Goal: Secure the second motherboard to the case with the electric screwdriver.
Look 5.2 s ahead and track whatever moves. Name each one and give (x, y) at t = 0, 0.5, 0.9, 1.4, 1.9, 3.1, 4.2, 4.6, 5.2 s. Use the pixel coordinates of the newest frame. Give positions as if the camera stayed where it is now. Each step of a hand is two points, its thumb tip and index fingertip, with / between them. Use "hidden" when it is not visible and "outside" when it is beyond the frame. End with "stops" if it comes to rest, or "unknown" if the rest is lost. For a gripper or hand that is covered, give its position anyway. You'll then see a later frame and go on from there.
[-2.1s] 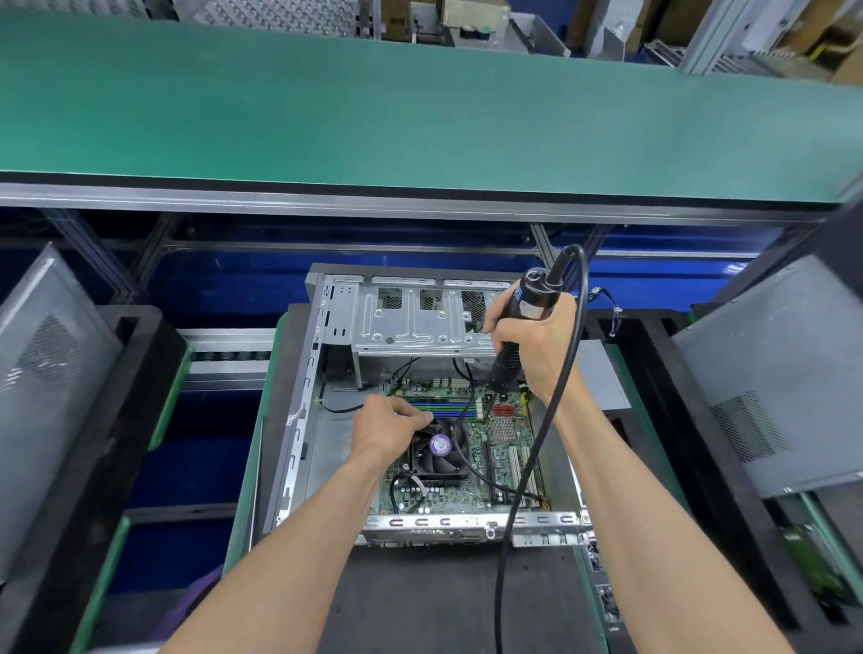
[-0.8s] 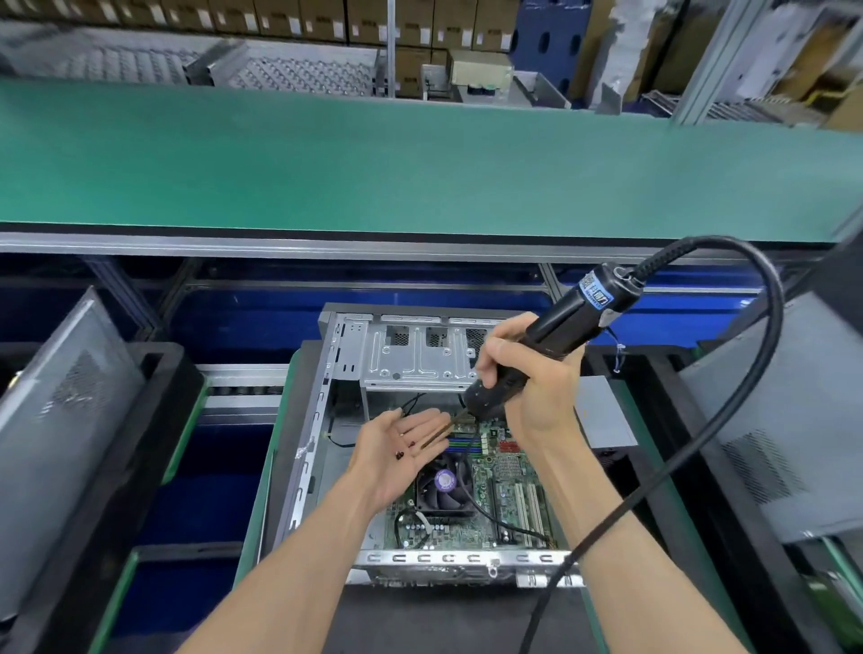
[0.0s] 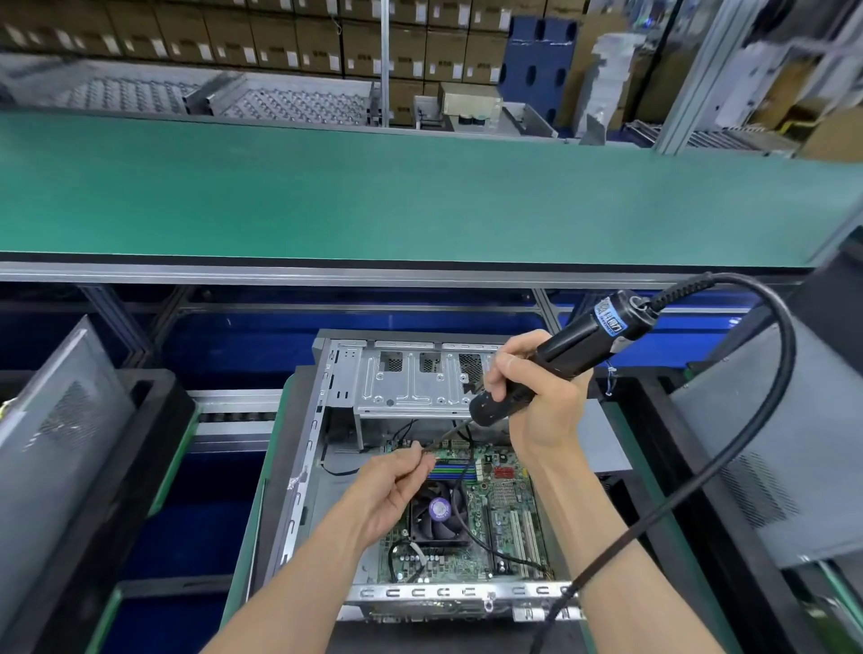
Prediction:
black corded electric screwdriver: (566, 353) (564, 349) (571, 346) (547, 320) (547, 315) (542, 386) stops
left hand: (421, 452)/(426, 454) (416, 449)/(422, 445) (414, 445)/(421, 442) (408, 437)/(418, 437) (414, 437)/(430, 438) (422, 465)/(416, 479) stops
right hand: (497, 358)/(501, 359) (497, 352)/(503, 355) (502, 346)/(509, 346) (484, 314)/(492, 301) (496, 303)/(509, 300) (506, 374)/(514, 385) (511, 404)/(503, 396) stops

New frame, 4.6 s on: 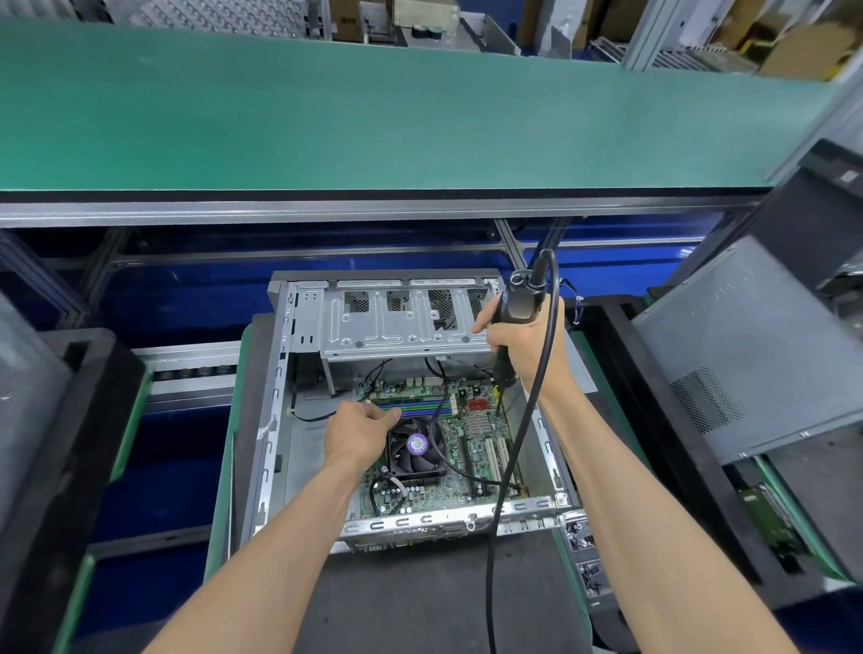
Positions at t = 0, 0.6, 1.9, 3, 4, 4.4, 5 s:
black corded electric screwdriver: (515, 313) (515, 314) (544, 300) (541, 295) (563, 293) (578, 292) (635, 263)
left hand: (396, 404)/(391, 419) (396, 404)/(391, 419) (364, 385)/(373, 402) (361, 401)/(389, 386) (375, 386)/(382, 382) (377, 375)/(390, 380) (395, 336)/(383, 343)
right hand: (487, 335)/(479, 326) (488, 337)/(480, 331) (507, 312)/(517, 290) (517, 291)/(527, 277) (541, 285)/(555, 271) (557, 281)/(575, 262) (600, 259)/(616, 241)

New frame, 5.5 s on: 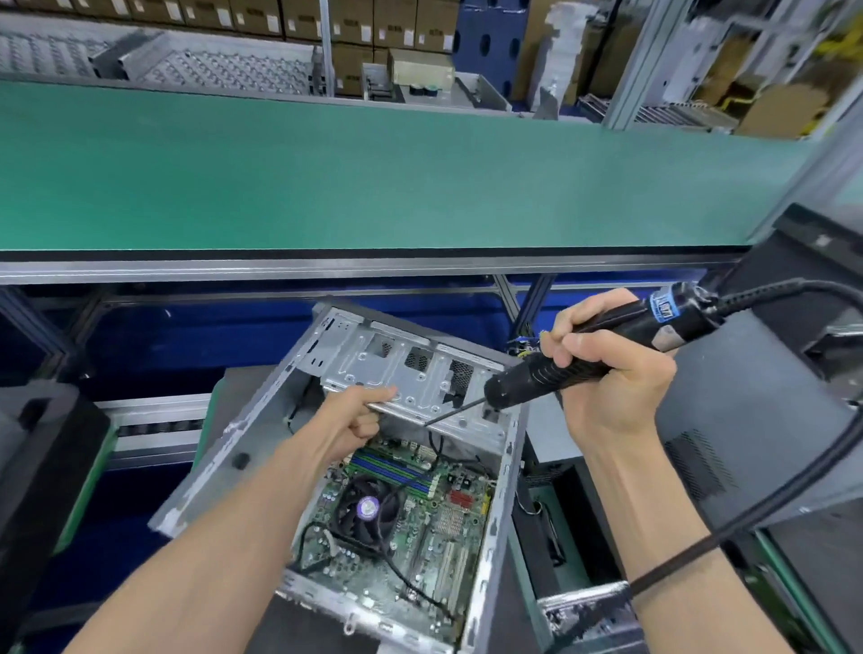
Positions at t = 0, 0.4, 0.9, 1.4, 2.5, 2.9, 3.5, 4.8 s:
black corded electric screwdriver: (607, 341) (573, 345) (522, 364) (483, 372) (457, 350) (462, 331) (463, 313) (399, 310)
open metal computer case with motherboard: (371, 479) (359, 470) (361, 472) (392, 452) (369, 477) (362, 472) (396, 488) (389, 488)
left hand: (396, 396)/(391, 398) (399, 386)/(387, 401) (410, 407)/(397, 407) (419, 407)/(389, 401) (232, 420)/(234, 410) (245, 393)/(260, 389) (326, 377)/(321, 375) (330, 368)/(325, 372)
right hand: (564, 342)/(576, 326) (533, 346)/(543, 331) (482, 374)/(485, 356) (441, 390)/(443, 371) (419, 361)/(420, 342) (425, 347)/(425, 330) (427, 319)/(433, 304) (377, 326)/(370, 311)

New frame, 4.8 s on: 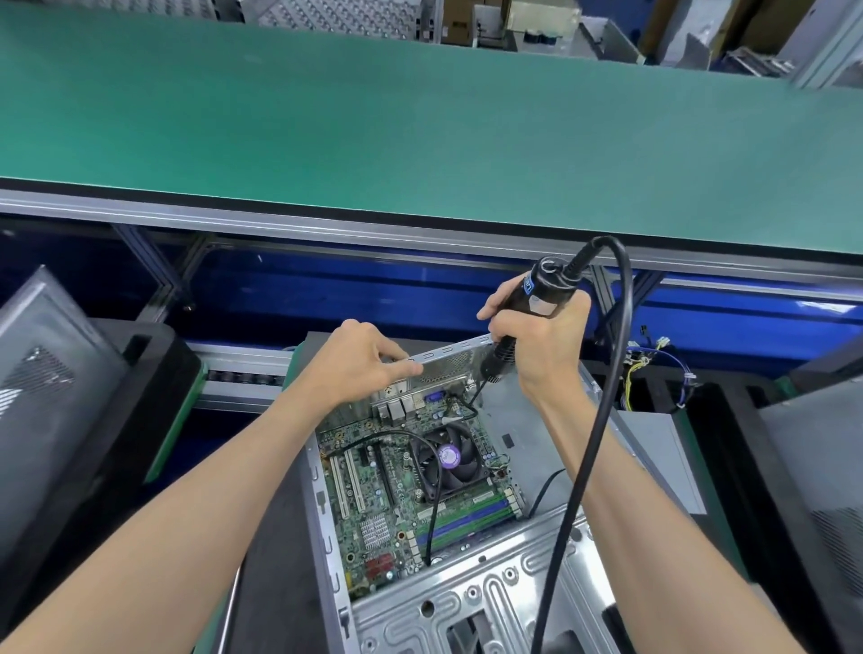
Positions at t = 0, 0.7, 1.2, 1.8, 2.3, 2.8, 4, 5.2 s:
black corded electric screwdriver: (526, 310) (511, 294) (512, 296) (537, 314) (706, 339) (673, 361) (727, 344) (743, 276)
left hand: (422, 359)/(414, 362) (422, 359)/(415, 362) (421, 358)/(414, 362) (388, 348)/(377, 394) (372, 389)/(408, 370) (394, 447)/(419, 369) (405, 403)/(415, 386) (347, 372)/(372, 376)
right hand: (492, 325)/(490, 307) (482, 321)/(473, 303) (480, 323)/(478, 311) (503, 335)/(496, 317) (675, 329)/(703, 293) (647, 348)/(675, 324) (697, 329)/(737, 303) (696, 260)/(724, 231)

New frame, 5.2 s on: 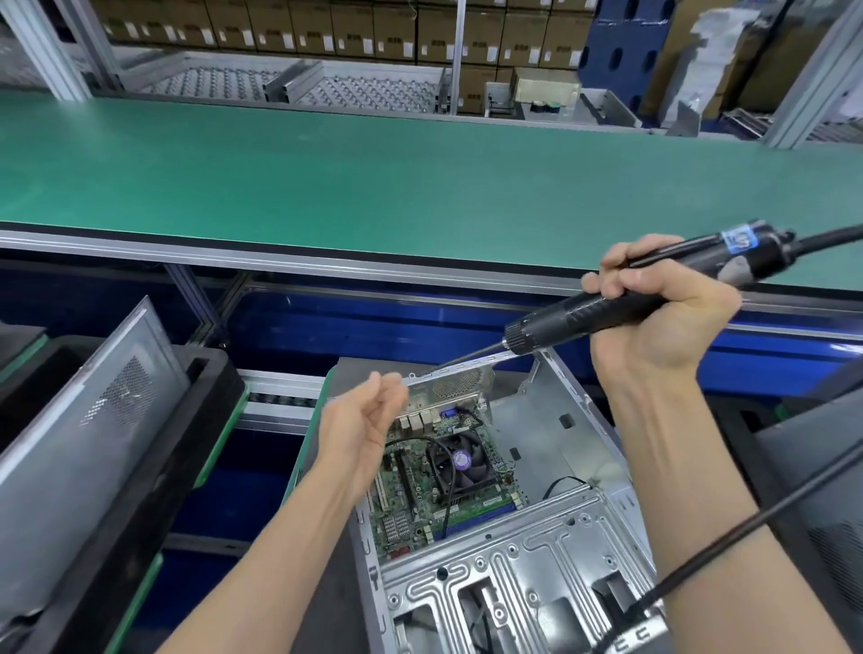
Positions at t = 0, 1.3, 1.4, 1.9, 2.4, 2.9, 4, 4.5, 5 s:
black corded electric screwdriver: (647, 287) (399, 339) (398, 342) (399, 349) (386, 349) (388, 348) (371, 359) (387, 352) (421, 351)
open metal computer case with motherboard: (491, 507) (492, 497) (491, 496) (489, 495) (484, 494) (483, 492) (484, 500) (476, 500) (472, 500)
left hand: (378, 377)/(398, 381) (340, 375)/(337, 398) (341, 374)/(337, 398) (346, 369)/(338, 395) (347, 372)/(337, 395) (345, 373)/(339, 399) (344, 380)/(331, 400) (352, 376)/(333, 411) (345, 378)/(332, 408)
right hand: (618, 278)/(632, 259) (376, 357)/(366, 344) (375, 360)/(365, 348) (372, 367)/(363, 356) (363, 376)/(346, 362) (365, 373)/(356, 364) (345, 379)/(340, 375) (363, 369)/(355, 362) (391, 368)/(387, 349)

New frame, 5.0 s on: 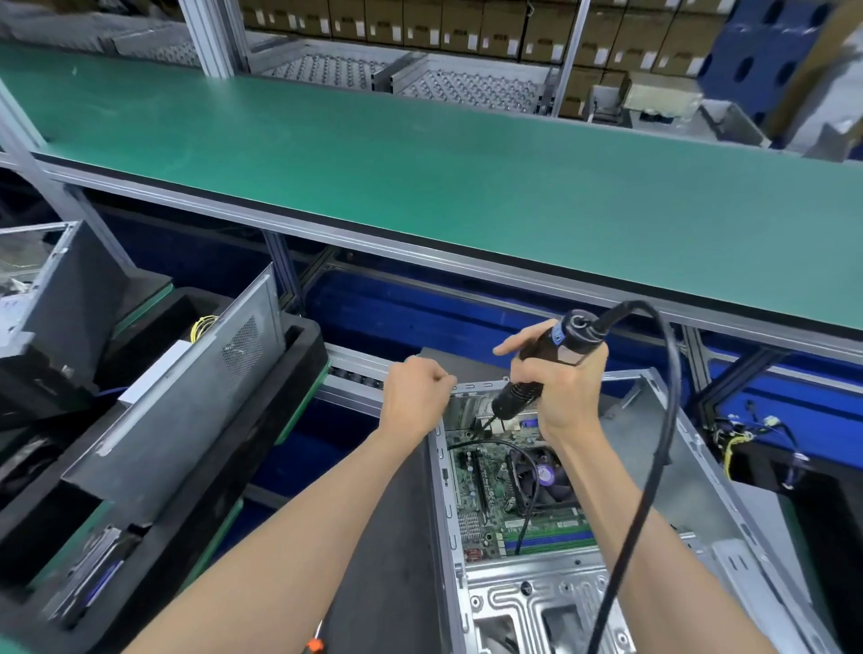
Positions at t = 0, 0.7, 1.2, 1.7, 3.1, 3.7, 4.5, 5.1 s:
black corded electric screwdriver: (547, 360) (753, 373) (728, 387) (753, 384) (736, 341) (525, 350) (486, 354) (480, 358)
open metal computer case with motherboard: (580, 525) (594, 551) (594, 551) (594, 551) (594, 551) (588, 531) (577, 515) (572, 519)
left hand: (444, 371)/(429, 398) (418, 347)/(469, 354) (437, 354)/(484, 365) (463, 393)/(472, 392) (442, 371)/(453, 369) (454, 388)/(454, 378) (451, 390)/(454, 382) (445, 394)/(448, 386)
right hand: (512, 372)/(512, 352) (735, 358)/(767, 338) (713, 374)/(744, 352) (736, 367)/(771, 351) (696, 330)/(718, 308) (491, 361)/(492, 346) (458, 368)/(454, 358) (450, 374)/(447, 362)

